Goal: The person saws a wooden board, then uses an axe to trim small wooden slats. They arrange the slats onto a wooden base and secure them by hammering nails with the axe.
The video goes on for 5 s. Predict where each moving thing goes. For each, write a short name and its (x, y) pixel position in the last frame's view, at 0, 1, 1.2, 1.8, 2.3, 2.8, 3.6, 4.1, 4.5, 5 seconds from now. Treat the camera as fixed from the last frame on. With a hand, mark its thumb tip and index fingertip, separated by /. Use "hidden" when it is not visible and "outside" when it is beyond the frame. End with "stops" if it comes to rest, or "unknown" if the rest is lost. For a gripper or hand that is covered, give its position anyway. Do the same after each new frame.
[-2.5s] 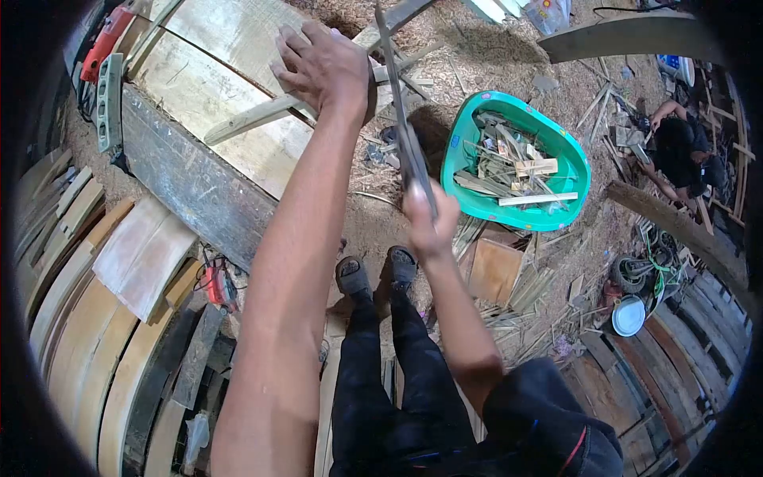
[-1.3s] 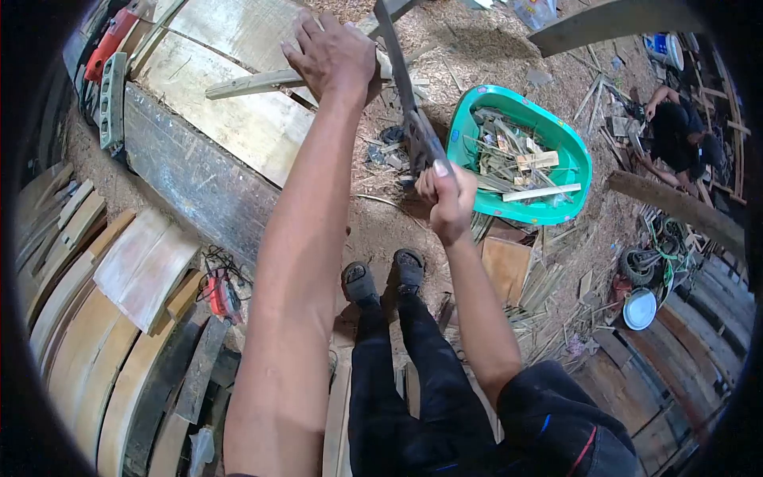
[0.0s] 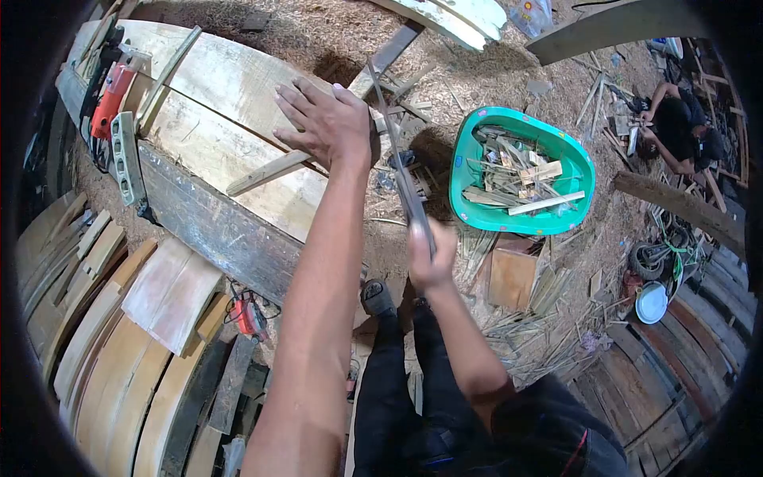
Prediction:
hand saw: (398, 167) (400, 169) (400, 190) (402, 198) (402, 197) (395, 159) (404, 193) (398, 150) (412, 193) (405, 158)
right hand: (413, 230)/(413, 244) (408, 236)/(410, 250) (408, 261)/(410, 275) (408, 270)/(411, 283) (410, 266)/(411, 281) (403, 232)/(402, 250) (408, 251)/(411, 264) (410, 221)/(410, 240) (426, 270)/(425, 283) (418, 233)/(416, 251)

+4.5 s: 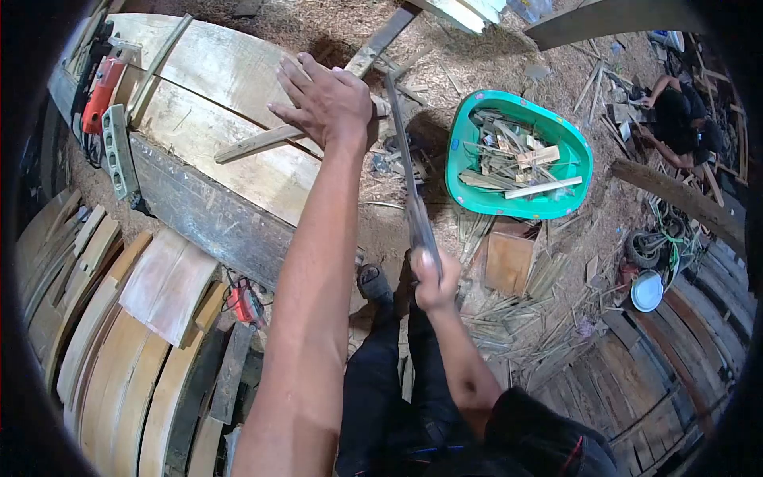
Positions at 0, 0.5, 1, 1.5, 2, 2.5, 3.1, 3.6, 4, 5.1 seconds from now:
hand saw: (409, 176) (397, 144) (389, 140) (421, 136) (470, 142) (575, 131) (742, 298) (710, 370) (710, 344) (648, 348)
pointed wooden slat: (296, 131) (297, 131) (299, 130) (299, 132) (298, 192) hidden hidden hidden hidden outside
left hand: (337, 70)/(299, 54) (337, 71)/(301, 54) (338, 72)/(302, 53) (345, 65)/(320, 55) (378, 174)/(378, 161) unknown
right hand: (423, 254)/(422, 268) (416, 217)/(414, 235) (413, 199)/(411, 224) (431, 220)/(433, 236) (477, 286)/(475, 283) unknown

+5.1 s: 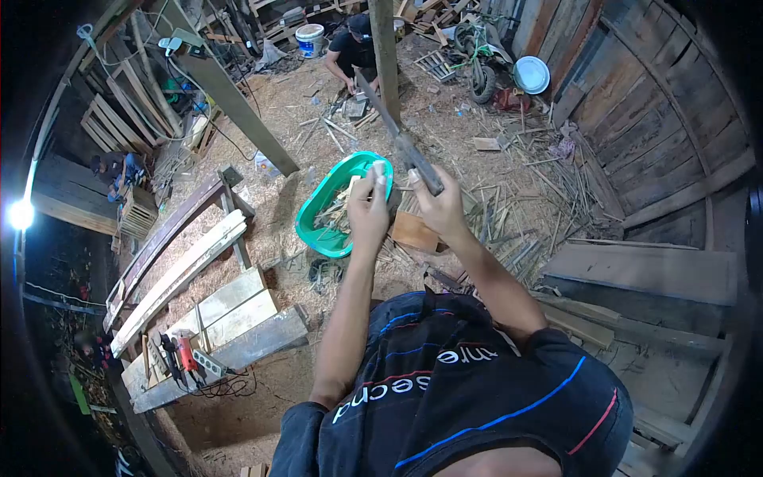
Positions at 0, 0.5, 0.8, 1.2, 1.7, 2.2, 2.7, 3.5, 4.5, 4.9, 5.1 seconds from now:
hand saw: (397, 134) (399, 117) (376, 117) (432, 193) (452, 236) (443, 247) stops
pointed wooden slat: (377, 182) (401, 169) (374, 158) (358, 210) (395, 237) (425, 227) (447, 221) (436, 223) (424, 230) stops
left hand: (383, 180)/(380, 167) (405, 171)/(404, 154) (379, 159)/(378, 139) (378, 202)/(381, 193) (420, 247)/(422, 243) (436, 241)/(440, 239) (432, 220)/(432, 210) (418, 246)/(419, 236) (415, 255)/(415, 247) stops
right hand: (414, 175)/(414, 173) (417, 156)/(414, 156) (413, 142)/(406, 150) (434, 212)/(423, 225) (438, 266)/(443, 272) (447, 239)/(446, 244) (448, 234)/(446, 233) (425, 242)/(427, 240) (421, 249)/(423, 250) stops

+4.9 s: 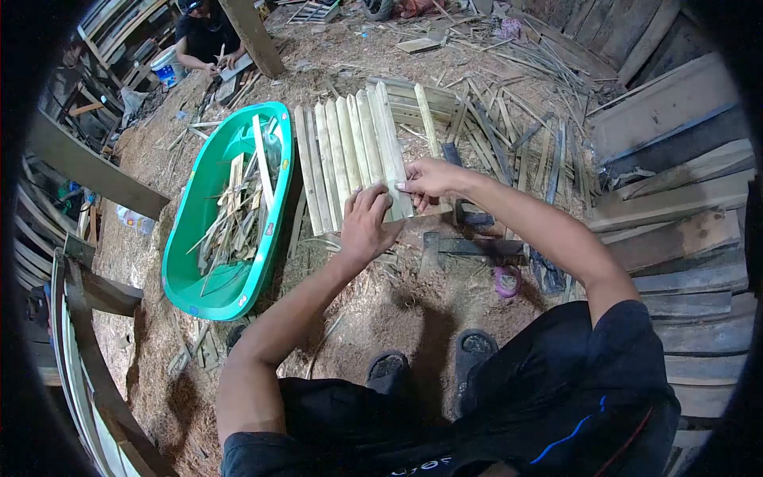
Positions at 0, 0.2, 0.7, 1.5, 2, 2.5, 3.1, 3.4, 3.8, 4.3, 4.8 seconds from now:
pointed wooden slat: (392, 145) (399, 144) (394, 147) (394, 148) (394, 147) (394, 149) (394, 149) (393, 148) (392, 148) (396, 126) (431, 121)
wooden box with slatted sides: (358, 165) (358, 163) (359, 165) (358, 164) (359, 164) (358, 164) (358, 165) (358, 165) (359, 162) (364, 166) (384, 185)
left hand: (401, 223)/(390, 200) (400, 221)/(389, 197) (401, 222)/(389, 197) (403, 222)/(393, 192) (401, 223)/(394, 192) (401, 224)/(395, 192) (403, 226)/(395, 195) (402, 224)/(395, 192) (399, 218)/(394, 187) (399, 201)/(390, 174) (394, 166)/(384, 142)
right hand: (395, 187)/(404, 191) (398, 184)/(407, 191) (396, 185)/(401, 190) (398, 186)/(401, 191) (398, 185)/(403, 191) (400, 187)/(402, 191) (399, 188)/(401, 192) (397, 186)/(399, 190) (397, 180)/(400, 186) (398, 162)/(402, 169) (449, 140)/(446, 149)

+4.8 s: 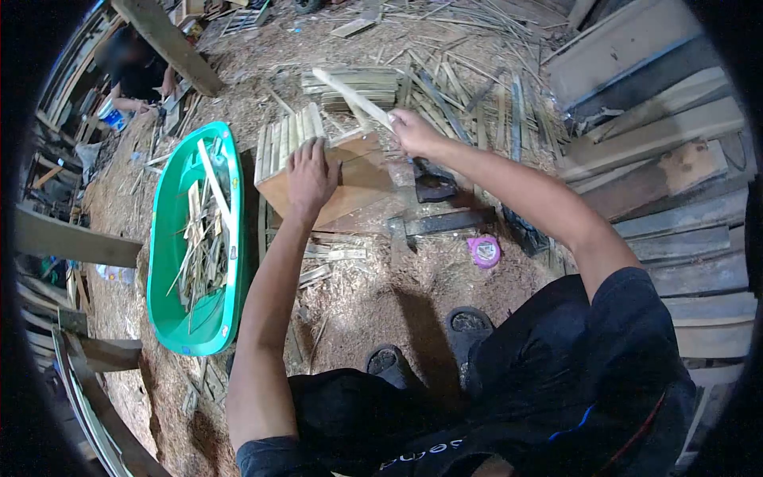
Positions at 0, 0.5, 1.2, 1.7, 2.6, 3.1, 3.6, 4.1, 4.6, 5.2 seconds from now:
hand saw: (424, 169) (424, 169) (424, 169) (424, 169) (424, 169) (422, 146) (429, 135) stops
pointed wooden slat: (365, 104) (410, 112) (475, 188) (510, 186) (464, 168) (377, 206) (379, 213) (376, 214) (372, 219) (389, 218)
wooden box with slatted sides: (337, 179) (322, 176) stops
axe: (429, 224) (429, 224) (429, 224) (429, 224) (429, 224) (429, 224) (430, 225) (431, 238) (460, 239) (470, 233)
left hand: (337, 160)/(321, 138) (400, 145)/(397, 116) (461, 198)/(471, 182) (504, 196)/(517, 180) (462, 175)/(460, 160) (381, 207)/(378, 198) (388, 211)/(394, 195) (386, 209)/(387, 199) (412, 205)/(413, 191) (443, 207)/(443, 198)
right hand: (388, 120)/(388, 130) (431, 148)/(425, 147) (497, 193)/(497, 193) (534, 196)/(533, 195) (509, 179)/(514, 176) (417, 190)/(424, 185) (427, 240)/(424, 229) (438, 251)/(430, 237) (466, 248)/(465, 234) (454, 214)/(457, 209)

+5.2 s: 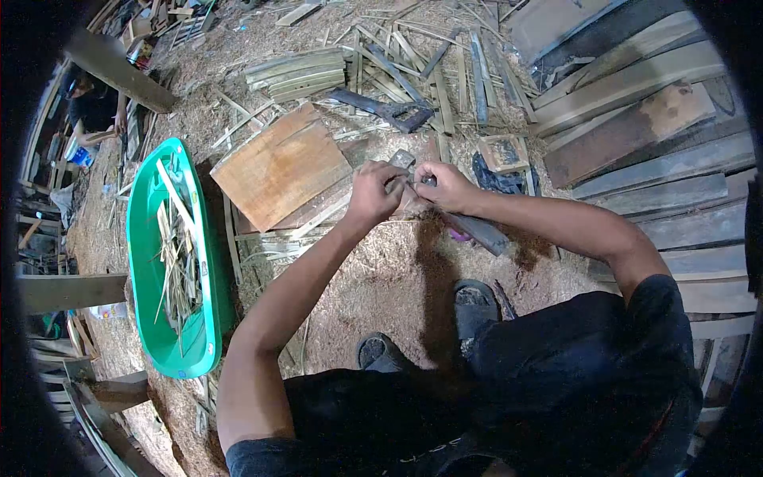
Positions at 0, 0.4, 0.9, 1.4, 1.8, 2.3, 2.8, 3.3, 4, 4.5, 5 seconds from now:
axe: (444, 205) (444, 210) (441, 209) (443, 166) (431, 160) (427, 166) (431, 174) (428, 176) (417, 172) stops
small nail: (408, 178) (412, 181) (410, 176) (352, 151) (371, 168) (380, 168) stops
left hand: (404, 184)/(403, 173) (409, 190)/(407, 184) (402, 186)/(403, 181) (353, 154)/(348, 155) (370, 174)/(371, 168) (382, 166)/(380, 164) (387, 168)/(383, 165) (387, 170)/(384, 166) stops
right hand: (417, 189)/(421, 183) (417, 194)/(420, 188) (413, 189)/(413, 185) (422, 156)/(429, 142) (419, 170)/(418, 147) (423, 187)/(422, 163) (427, 192)/(426, 169) (427, 194)/(425, 174) (424, 186)/(417, 161) stops

